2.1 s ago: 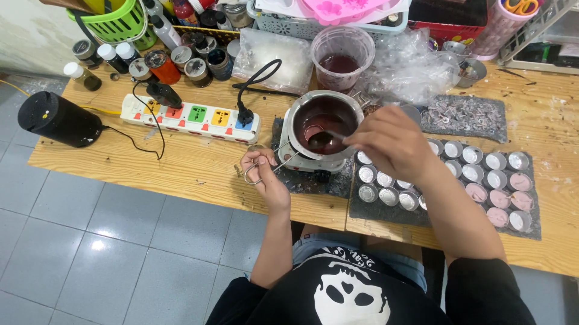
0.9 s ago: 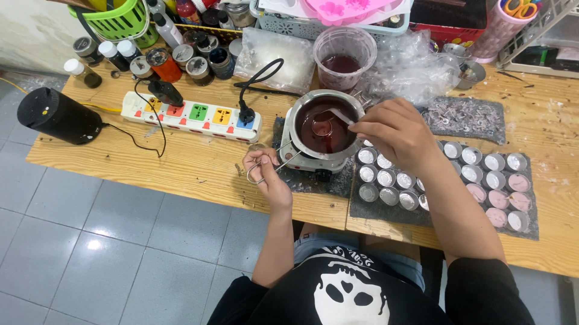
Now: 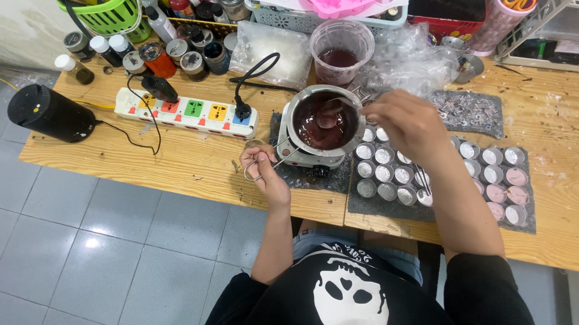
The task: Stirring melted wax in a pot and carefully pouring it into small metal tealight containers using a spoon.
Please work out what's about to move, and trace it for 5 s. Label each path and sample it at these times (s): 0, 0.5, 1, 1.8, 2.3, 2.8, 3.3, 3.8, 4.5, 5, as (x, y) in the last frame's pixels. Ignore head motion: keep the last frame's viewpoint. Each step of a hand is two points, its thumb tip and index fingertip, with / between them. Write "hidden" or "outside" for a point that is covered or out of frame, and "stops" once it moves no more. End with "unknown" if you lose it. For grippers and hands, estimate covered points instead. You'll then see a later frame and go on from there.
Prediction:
metal spoon: (344, 106) (347, 124) (339, 113) (341, 110) (343, 112) (347, 115) (336, 119) (346, 116) (342, 115) (347, 114)
right hand: (369, 116)/(366, 111) (381, 91)/(370, 103) (360, 129)/(356, 120) (358, 123)/(358, 117) (357, 126)/(357, 120) (378, 94)/(372, 100) (358, 128)/(355, 121) (368, 108)/(366, 109) (362, 114)/(360, 113) (386, 88)/(374, 96)

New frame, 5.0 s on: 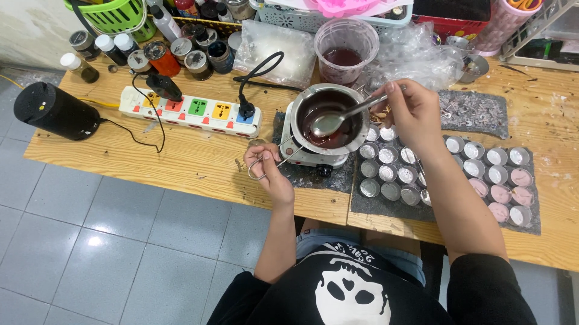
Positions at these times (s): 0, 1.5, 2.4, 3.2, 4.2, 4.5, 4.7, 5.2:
metal spoon: (349, 113) (348, 111) (343, 106) (353, 159) stops
metal tweezers: (417, 165) (417, 165) (417, 165) (417, 165) (401, 111) (343, 116) (337, 113) (344, 109)
right hand: (389, 86)/(377, 94) (372, 102)/(367, 103) (362, 116)/(361, 110) (387, 121)/(383, 114) (401, 114)/(403, 102) (352, 110)/(359, 101) (342, 109)/(350, 100) (354, 106)/(360, 98)

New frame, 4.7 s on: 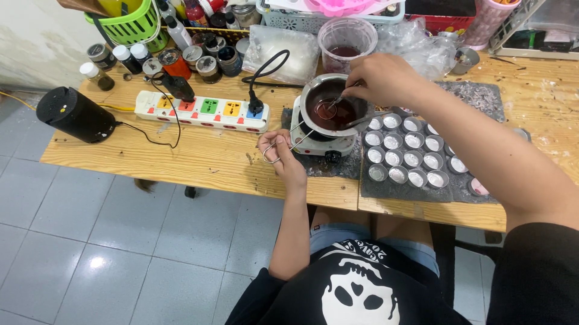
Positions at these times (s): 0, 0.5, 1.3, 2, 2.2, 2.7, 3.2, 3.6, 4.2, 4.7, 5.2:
metal tweezers: (343, 97) (349, 90) (360, 89) (344, 93) (345, 92) (372, 126) (381, 127) (382, 126) (383, 127) (447, 131) (495, 171)
small metal tealight cup: (326, 110) (327, 108) (339, 103) (327, 108) (328, 104) (345, 119) (353, 117) (353, 118) (352, 117) (406, 112) (469, 178)
right hand: (347, 96)/(353, 89) (358, 90)/(362, 84) (368, 87)/(370, 83) (351, 90)/(360, 84) (354, 91)/(364, 89) (382, 135)/(388, 135) (391, 134)/(393, 133) (392, 135)/(394, 133) (390, 135)/(393, 134) (456, 133)/(460, 131) (501, 179)/(513, 181)

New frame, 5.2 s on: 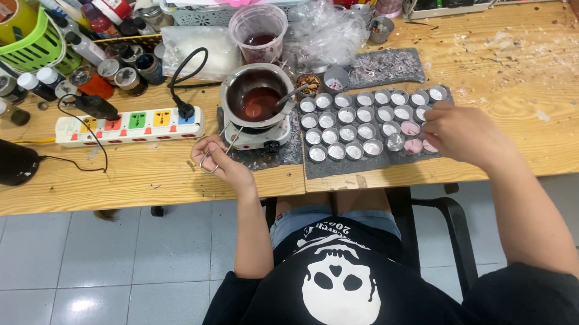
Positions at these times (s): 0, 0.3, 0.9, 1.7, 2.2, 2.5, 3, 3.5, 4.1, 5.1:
metal spoon: (289, 96) (289, 96) (289, 96) (277, 87) (273, 83) (282, 87) (271, 87) (260, 94) (272, 76) (272, 85)
metal tweezers: (416, 130) (416, 135) (353, 121) hidden hidden hidden hidden hidden hidden hidden
right hand: (422, 137)/(432, 136) (419, 138)/(432, 139) (351, 123)/(359, 124) (290, 82)/(284, 80) (290, 89)/(286, 85) (294, 81)/(292, 80) (279, 88)/(276, 84) (267, 102)/(264, 96) (283, 75)/(282, 74) (290, 90)/(286, 84)

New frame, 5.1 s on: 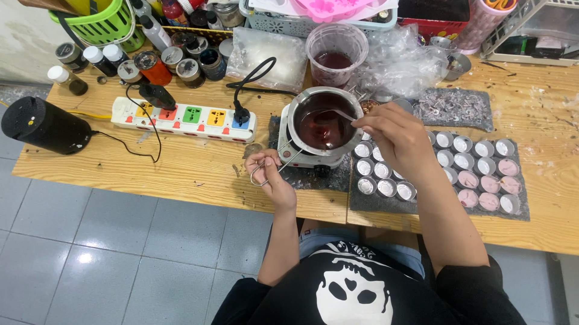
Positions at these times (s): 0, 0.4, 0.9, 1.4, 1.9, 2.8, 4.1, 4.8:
metal spoon: (340, 114) (337, 136) (352, 143) stops
metal tweezers: hidden hidden (406, 165) (405, 160) (358, 106) (341, 96) (494, 112) (535, 130)
right hand: (363, 128)/(361, 121) (346, 134)/(357, 131) (416, 134)/(410, 135) (404, 169)/(415, 167) (384, 114)/(365, 101) (361, 102)/(353, 95) (498, 113)/(500, 112) (522, 128)/(527, 123)

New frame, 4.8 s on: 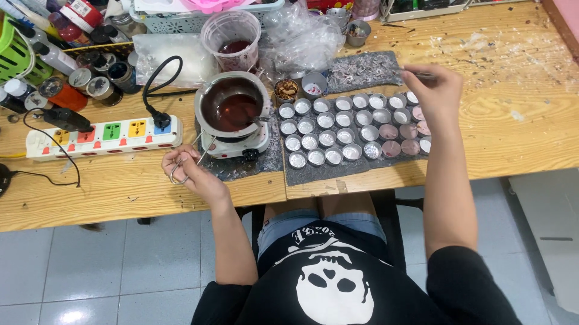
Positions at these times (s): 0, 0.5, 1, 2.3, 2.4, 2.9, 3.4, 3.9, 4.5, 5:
metal spoon: (261, 119) (261, 119) (261, 119) (261, 119) (261, 119) (261, 119) (261, 119) (263, 109) (265, 88) (244, 86)
metal tweezers: (413, 73) (437, 127) (429, 128) (293, 116) (309, 118) (334, 148) hidden hidden (306, 132) (306, 132)
left hand: (183, 154)/(181, 155) (181, 152)/(181, 153) (182, 153)/(181, 154) (187, 157)/(186, 155) (187, 157)/(186, 155) (188, 157)/(186, 154) (191, 157)/(188, 155) (194, 158)/(190, 156) (200, 158)/(194, 151) (198, 159)/(193, 151)
right hand: (404, 74)/(407, 68) (434, 121)/(441, 122) (430, 122)/(436, 121) (300, 122)/(303, 114) (315, 127)/(318, 118) (330, 147)/(335, 147) (268, 145)/(269, 109) (266, 87)/(262, 94) (290, 63)/(281, 72) (251, 92)/(245, 85)

